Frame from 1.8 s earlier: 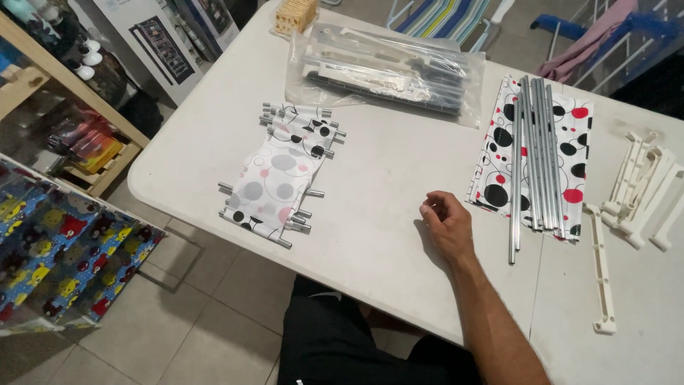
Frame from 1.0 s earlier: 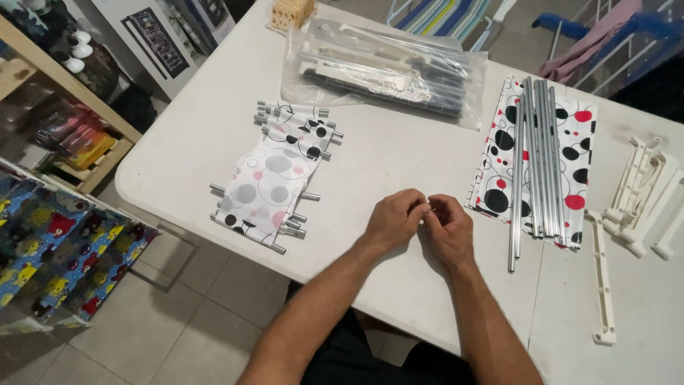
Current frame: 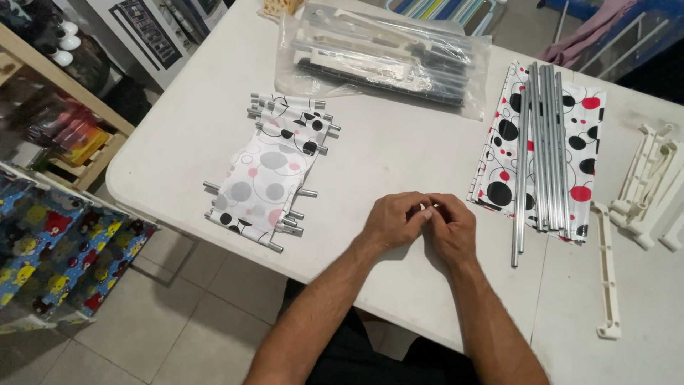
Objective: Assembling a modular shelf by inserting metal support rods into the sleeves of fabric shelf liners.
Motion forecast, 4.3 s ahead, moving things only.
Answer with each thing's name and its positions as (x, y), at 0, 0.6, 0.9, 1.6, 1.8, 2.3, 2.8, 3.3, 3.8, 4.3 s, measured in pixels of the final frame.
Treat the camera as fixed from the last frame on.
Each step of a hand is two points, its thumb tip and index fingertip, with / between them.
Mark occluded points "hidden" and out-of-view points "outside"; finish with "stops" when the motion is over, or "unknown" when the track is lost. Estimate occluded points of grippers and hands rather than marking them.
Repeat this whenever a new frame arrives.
bundle of metal rods: (545, 152) (545, 152) (545, 152) (546, 160) (542, 160) (539, 158) (538, 175) (574, 167) (600, 171) (601, 198)
right hand: (431, 205)/(428, 197) (435, 207)/(433, 202) (470, 199)/(500, 181) (525, 204)/(556, 195) (526, 201)/(555, 197) (527, 203)/(541, 205) (533, 222)/(536, 213) (567, 219)/(579, 212) (568, 227)/(589, 217) (599, 226)/(613, 237)

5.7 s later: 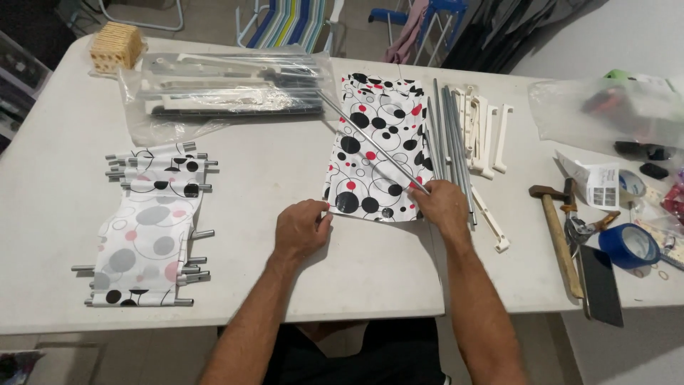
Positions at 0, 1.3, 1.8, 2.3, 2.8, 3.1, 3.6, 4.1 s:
circle-patterned fabric shelf liner: (376, 153) (314, 252) (328, 248) (333, 248) (342, 247) (340, 247) (367, 238) (374, 232)
metal support rod: (374, 143) (451, 167) (487, 261) (508, 285) (509, 296) (502, 298) (495, 292) (489, 281)
left hand: (328, 214)/(327, 208) (312, 203)/(313, 188) (385, 253)/(389, 244) (379, 256)/(391, 251) (395, 266)/(390, 250) (394, 267)/(388, 252) (401, 279)/(387, 256) (397, 278)/(383, 257)
right hand: (412, 193)/(419, 203) (464, 251)/(459, 237) (532, 292)/(524, 285) (550, 313)/(546, 306) (543, 318)/(541, 307) (535, 315)/(534, 306) (528, 305)/(526, 295) (526, 293)/(525, 283)

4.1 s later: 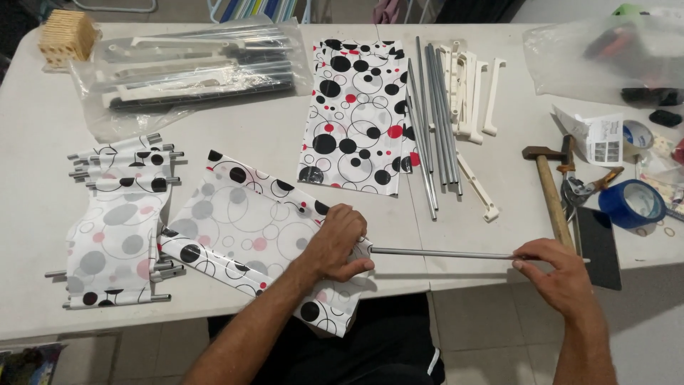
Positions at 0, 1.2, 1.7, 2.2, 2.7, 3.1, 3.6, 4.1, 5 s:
circle-patterned fabric shelf liner: (267, 240) (277, 233) (281, 231) (284, 217) (281, 210) (280, 204) stops
metal support rod: (476, 255) (443, 241) (409, 226) (304, 184) (296, 170) (300, 166) stops
metal support rod: hidden hidden hidden hidden hidden (427, 132) (437, 146) (432, 214) (475, 284)
left hand: (369, 263)/(359, 240) (385, 225)/(376, 224) (396, 222)/(386, 220) (395, 212)/(385, 214) (389, 200)/(384, 202) (356, 229)/(360, 221) (344, 264)/(338, 263) (330, 251)/(329, 252) (342, 262)/(342, 263)
right hand: (515, 264)/(514, 254) (504, 262)/(500, 254) (448, 242)/(455, 235) (400, 205)/(396, 201) (396, 187)/(394, 188) (429, 209)/(434, 206) (459, 224)/(446, 230) (490, 265)/(483, 250) (509, 295)/(512, 292)

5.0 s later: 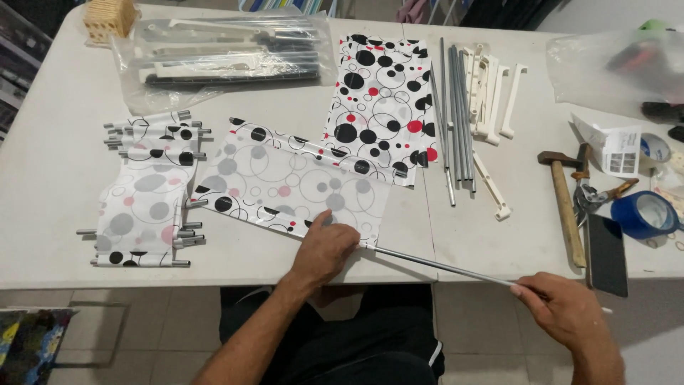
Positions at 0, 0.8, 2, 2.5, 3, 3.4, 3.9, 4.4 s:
circle-patterned fabric shelf liner: (295, 185) (325, 199) (308, 184) (310, 181) (294, 175) (298, 191) (288, 223) (243, 190)
metal support rod: (321, 151) (321, 151) (321, 151) (321, 151) (321, 151) (363, 162) (355, 167) (328, 179)
metal support rod: (481, 277) (431, 265) (319, 239) (322, 239) (316, 234) (313, 237) (313, 246) (241, 202)
left hand: (354, 244)/(354, 245) (403, 256)/(399, 255) unknown
right hand: (515, 289)/(517, 288) (462, 280)/(463, 264) (407, 253)/(413, 254) (409, 254)/(414, 255) (412, 257)/(416, 257) (428, 218)/(432, 209) (425, 200)/(428, 202) (353, 246)/(356, 217)

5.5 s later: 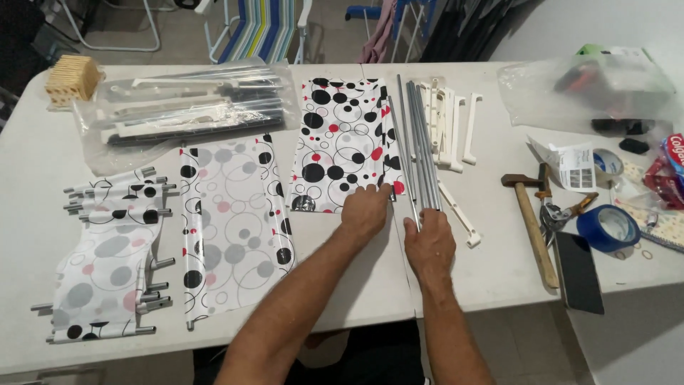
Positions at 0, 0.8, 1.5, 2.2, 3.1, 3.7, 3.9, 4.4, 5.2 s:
bundle of metal rods: (421, 155) (418, 141) (416, 153) stops
circle-patterned fabric shelf liner: (342, 145) (306, 239) (279, 231) (263, 248) (263, 270) (260, 266) (273, 273) (286, 275) (279, 240)
metal support rod: hidden hidden (434, 157) (425, 233) (435, 247) (445, 244) (459, 236) (473, 219) (306, 206)
metal support rod: hidden hidden (453, 148) (422, 234) (440, 248) (451, 247) (465, 244) (476, 232) (354, 125)
left hand: (380, 205)/(383, 194) (207, 233)/(206, 217) (303, 178)/(302, 168) (290, 214)/(280, 208) (271, 235)/(275, 218) (299, 241)/(296, 219) (311, 241)/(318, 220) (343, 232)/(336, 228) (405, 234)/(401, 229)
right hand: (412, 220)/(421, 216) (406, 184)/(420, 180) (449, 230)/(438, 221) (475, 274)/(473, 267) (496, 273)/(494, 266) (528, 271)/(524, 262) (567, 262)/(561, 247) (608, 235)/(597, 214) (412, 212)/(415, 221)

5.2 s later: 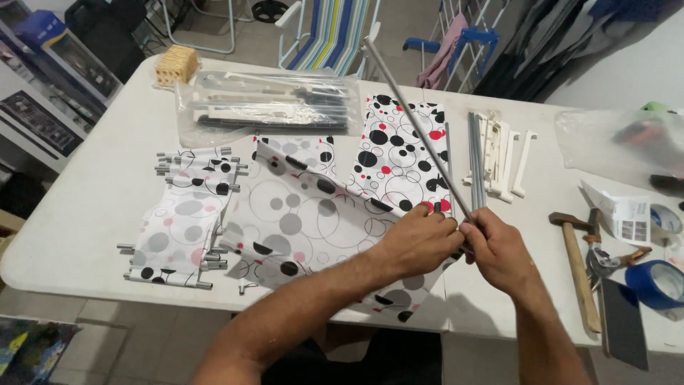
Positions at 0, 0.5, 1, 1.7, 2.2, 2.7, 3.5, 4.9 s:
circle-patterned fabric shelf liner: (331, 230) (316, 236) (313, 218) (313, 210) (317, 203) (317, 203) (313, 206) (340, 225)
metal support rod: (369, 200) (346, 197) (342, 178) (353, 173) stops
metal support rod: (421, 137) (432, 149) (447, 133) (492, 312) (489, 318) (485, 317) (496, 292) (338, 241)
left hand: (454, 243)/(450, 239) (420, 228)/(417, 231) (402, 203)/(409, 205) (372, 270)/(374, 269) (376, 257)/(372, 260) (376, 256)/(372, 258) (374, 268)/(386, 263) (397, 271)/(393, 269)
right hand: (463, 224)/(463, 234) (454, 222)/(454, 232) (459, 216)/(457, 226) (533, 338)/(531, 329) (529, 343)/(529, 335) (525, 345)/(524, 337) (521, 300)/(516, 295) (411, 284)/(420, 268)

